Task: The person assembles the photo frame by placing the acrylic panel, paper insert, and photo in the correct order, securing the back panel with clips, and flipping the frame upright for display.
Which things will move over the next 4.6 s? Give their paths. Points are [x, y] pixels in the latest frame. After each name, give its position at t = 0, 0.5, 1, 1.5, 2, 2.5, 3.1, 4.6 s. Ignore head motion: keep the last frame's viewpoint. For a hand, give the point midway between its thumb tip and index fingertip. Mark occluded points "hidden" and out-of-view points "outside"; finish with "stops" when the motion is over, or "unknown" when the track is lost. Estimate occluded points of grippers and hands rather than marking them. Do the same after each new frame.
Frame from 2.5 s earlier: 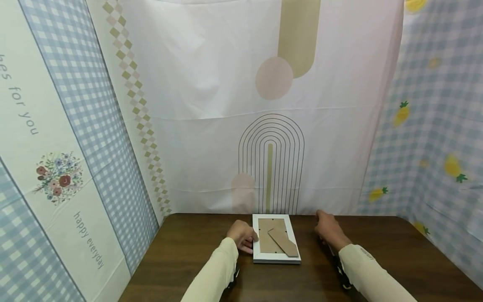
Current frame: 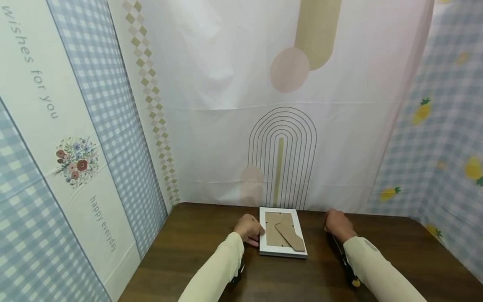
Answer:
left hand: [265, 232] [264, 234] [267, 238] [268, 241] [269, 242] [269, 240] [267, 237] [267, 231]
right hand: [329, 227] [306, 213] [293, 209] [293, 211] [292, 214] stops

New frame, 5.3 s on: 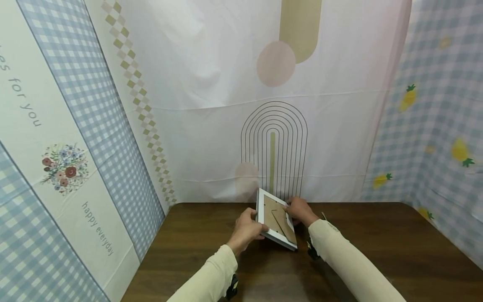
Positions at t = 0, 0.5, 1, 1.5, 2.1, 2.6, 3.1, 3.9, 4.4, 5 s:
left hand: [265, 221] [267, 219] [268, 218] [269, 217] [271, 216] [274, 215] [277, 213] [281, 212] [288, 213] [292, 214]
right hand: [286, 207] [286, 207] [285, 208] [284, 208] [281, 196] [275, 180] [274, 181] [278, 182] [280, 182] [283, 183]

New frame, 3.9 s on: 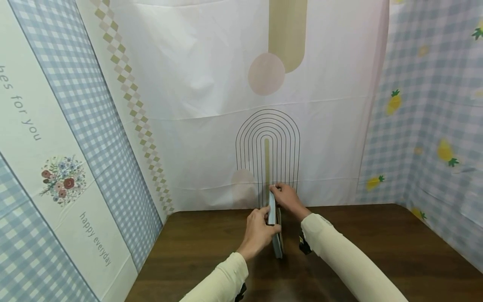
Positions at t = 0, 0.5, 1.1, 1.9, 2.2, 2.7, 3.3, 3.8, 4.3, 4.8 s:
white and beige photo frame: [275, 221] [276, 221] [277, 221] [277, 221] [277, 221] [277, 221] [276, 225] [274, 228] [275, 230] [275, 233]
left hand: [276, 216] [283, 217] [287, 218] [291, 224] [294, 224] [295, 230] [298, 235] [298, 241] [300, 246] [301, 249]
right hand: [273, 187] [276, 187] [279, 188] [285, 188] [287, 190] [288, 191] [287, 196] [286, 201] [288, 209] [288, 214]

